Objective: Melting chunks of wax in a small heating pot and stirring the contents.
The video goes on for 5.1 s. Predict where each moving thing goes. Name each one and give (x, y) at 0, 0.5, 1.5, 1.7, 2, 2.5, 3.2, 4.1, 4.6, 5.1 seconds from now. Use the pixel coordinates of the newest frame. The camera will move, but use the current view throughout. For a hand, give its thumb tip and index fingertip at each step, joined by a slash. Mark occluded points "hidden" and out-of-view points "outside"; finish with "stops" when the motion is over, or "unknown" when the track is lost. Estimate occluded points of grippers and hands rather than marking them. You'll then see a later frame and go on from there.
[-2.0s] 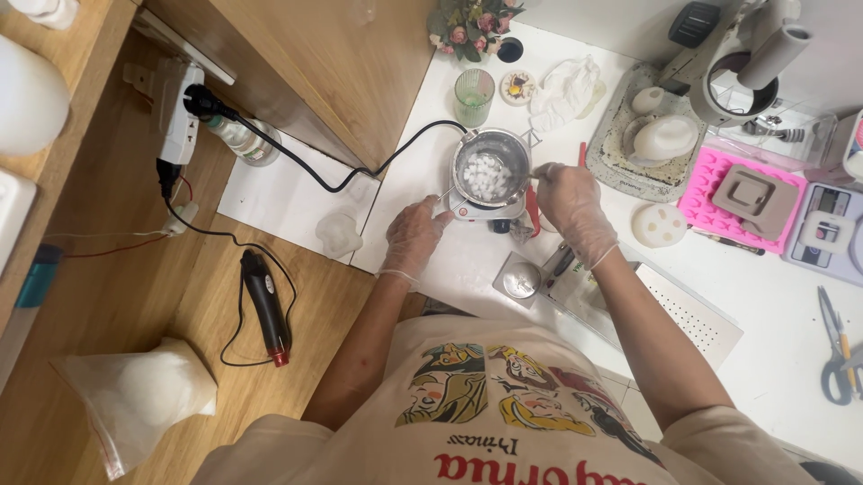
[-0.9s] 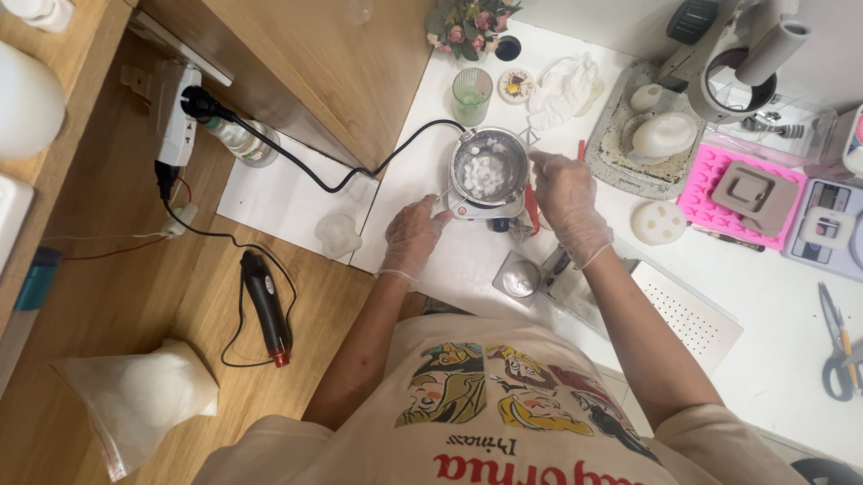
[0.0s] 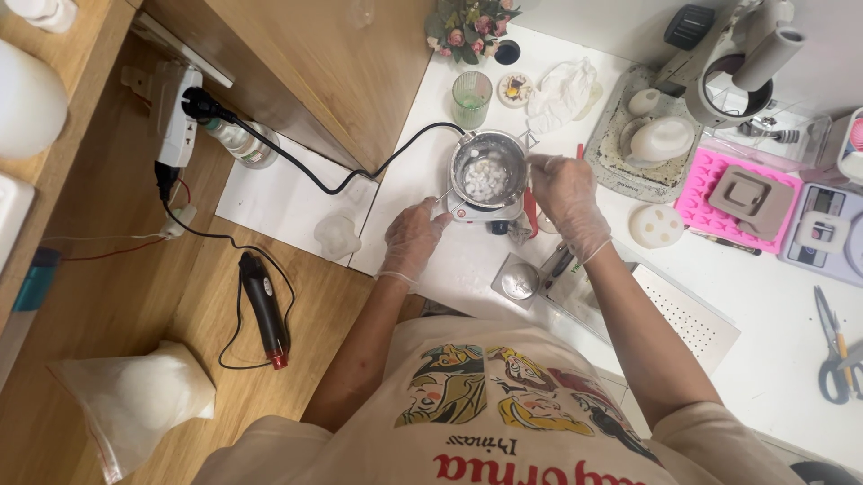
thin long-handled stirring spoon: (518, 159) (509, 187) (509, 174) (511, 178) (520, 169) (517, 151) (524, 172) (502, 186) (521, 180) (503, 159)
left hand: (449, 216)/(434, 203) (451, 216)/(433, 201) (405, 242)/(382, 220) (388, 260)/(365, 241) (423, 311)/(375, 267) (430, 321)/(380, 270) stops
right hand: (534, 171)/(524, 163) (532, 190)/(518, 190) (529, 177)/(518, 168) (530, 187)/(524, 178) (544, 175)/(534, 170) (525, 155)/(519, 151) (547, 171)/(537, 167) (510, 191)/(505, 184) (543, 181)/(532, 176) (513, 168)/(506, 159)

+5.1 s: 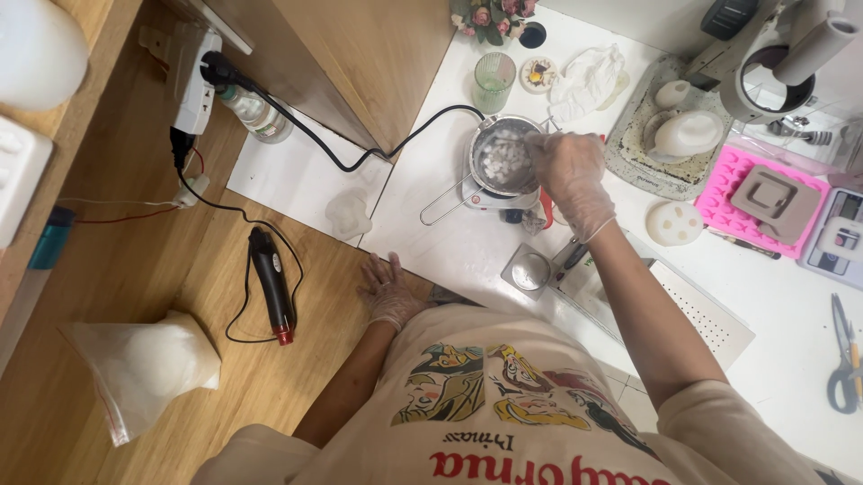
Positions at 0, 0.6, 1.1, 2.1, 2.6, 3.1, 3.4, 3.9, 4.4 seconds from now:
small steel melting pot with wire handle: (508, 156) (508, 156) (504, 155) (503, 151) (494, 153) (497, 157) (496, 158) (490, 139) (498, 109)
thin long-handled stirring spoon: (523, 141) (550, 160) (558, 162) (562, 162) (563, 150) (569, 155) (568, 156) (569, 142) (581, 135)
left hand: (438, 306)/(390, 252) (410, 194)/(405, 191) (468, 195)/(470, 208) (466, 179)/(463, 191) (462, 189)/(451, 215) (474, 206)/(454, 228) (476, 210)/(458, 230) (478, 200)/(469, 216) (482, 180)/(459, 195)
right hand: (533, 152)/(526, 142) (578, 167)/(570, 164) (587, 172)/(581, 163) (590, 171)/(583, 161) (599, 163)/(590, 150) (606, 169)/(597, 159) (607, 171)/(597, 161) (615, 164)/(607, 149) (631, 158)/(623, 142)

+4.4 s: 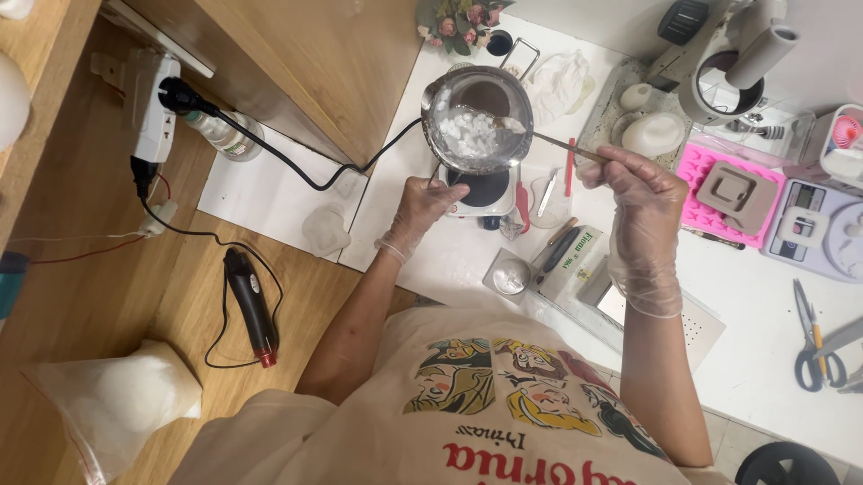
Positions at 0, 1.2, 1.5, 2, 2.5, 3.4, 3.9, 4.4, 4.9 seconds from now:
small steel melting pot with wire handle: (477, 120) (465, 179) (474, 171) (481, 161) stops
thin long-handled stirring spoon: (560, 144) (531, 177) (510, 178) (516, 173) (513, 178) (509, 189) (508, 185) (483, 166) (494, 169)
left hand: (465, 189)/(443, 205) (438, 217)/(418, 231) (450, 218)/(437, 235) (470, 216)/(463, 236) (471, 217)/(464, 237) (471, 217)/(464, 234) (471, 216)/(465, 233) (467, 216)/(459, 234) (465, 215)/(455, 234)
right hand: (608, 165)/(600, 150) (565, 187)/(555, 175) (520, 190)/(517, 181) (519, 193)/(518, 178) (517, 192)/(515, 182) (518, 196)/(515, 188) (517, 192)/(514, 185) (498, 180)/(490, 170) (513, 178)/(505, 171)

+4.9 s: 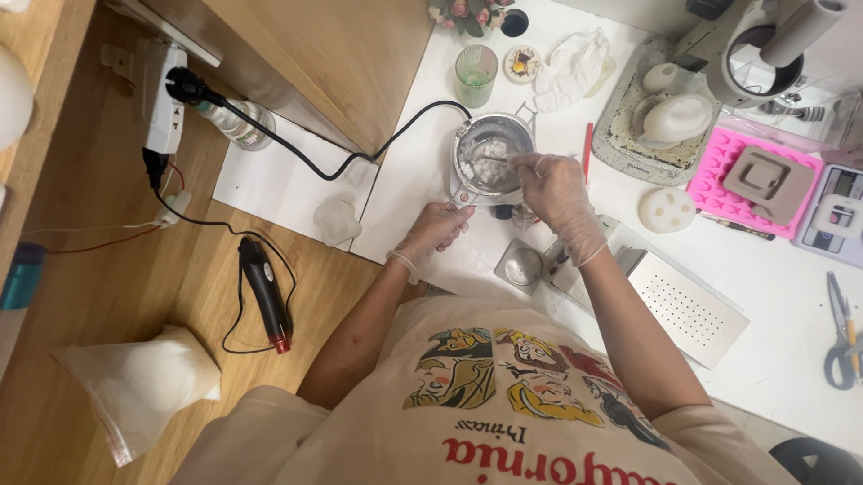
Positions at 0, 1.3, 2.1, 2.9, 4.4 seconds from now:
thin long-handled stirring spoon: (502, 159) (515, 158) (539, 139) (537, 146) (543, 151)
right hand: (521, 168)/(513, 161) (537, 164)/(527, 159) (579, 159)/(570, 140) (575, 162)/(565, 151) (577, 167)/(569, 152)

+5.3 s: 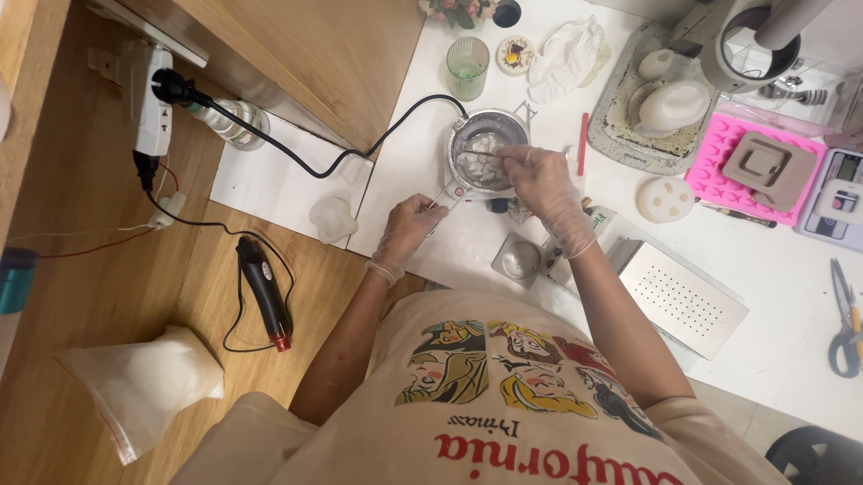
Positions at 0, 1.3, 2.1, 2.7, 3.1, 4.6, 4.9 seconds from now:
small steel melting pot with wire handle: (489, 151) (486, 149) (486, 147) (495, 150) (485, 139) (504, 157) (506, 158)
thin long-handled stirring spoon: (488, 154) (522, 149) (536, 160) hidden hidden (541, 153) (536, 174)
left hand: (446, 210)/(438, 212) (440, 200)/(449, 219) (420, 201)/(430, 218) (420, 203)/(430, 220) (406, 198)/(417, 213) (474, 218)/(472, 223) (474, 218)/(472, 224)
right hand: (508, 160)/(500, 154) (543, 149)/(536, 142) (538, 141)/(545, 124) (550, 152)/(559, 139) (597, 179)/(604, 168) (556, 157)/(557, 158) (565, 175)/(553, 171)

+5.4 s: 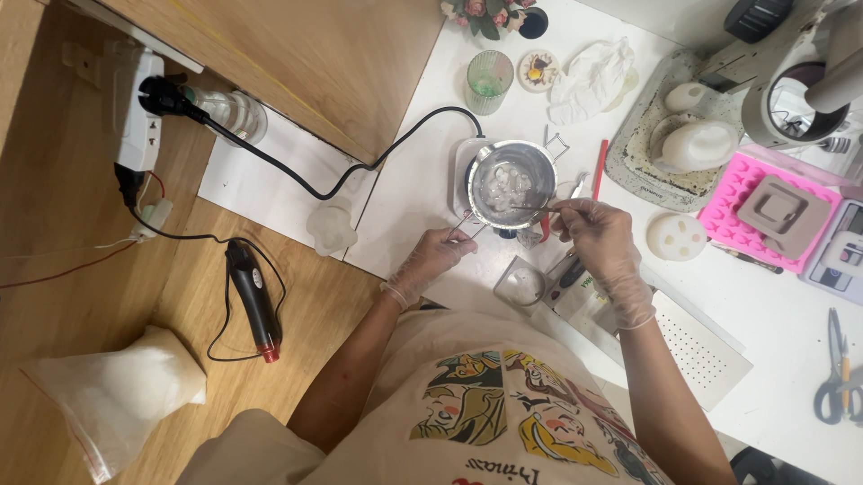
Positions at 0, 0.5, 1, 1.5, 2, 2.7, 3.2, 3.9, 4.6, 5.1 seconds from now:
small steel melting pot with wire handle: (511, 185) (511, 183) (511, 184) (507, 179) (507, 174) (504, 174) (506, 173) (507, 170) (520, 167) (520, 167)
thin long-handled stirring spoon: (535, 207) (531, 207) (529, 207) (552, 185) (524, 182) (518, 177) (523, 184) (541, 180) (557, 200) (565, 189)
left hand: (474, 245)/(472, 248) (474, 245)/(472, 250) (473, 245)/(471, 249) (474, 238)/(470, 244) (456, 235)/(455, 239) (453, 237)/(454, 247) (440, 240)/(446, 253) (431, 235)/(439, 247) (484, 215)/(459, 192) (507, 177)/(533, 157)
right hand: (564, 209)/(553, 207) (559, 208)/(550, 205) (554, 209)/(546, 201) (576, 196)/(568, 186) (547, 190)/(541, 182) (533, 190)/(529, 183) (538, 199)/(534, 188) (573, 190)/(558, 183) (567, 216)/(564, 196) (576, 210)/(575, 190)

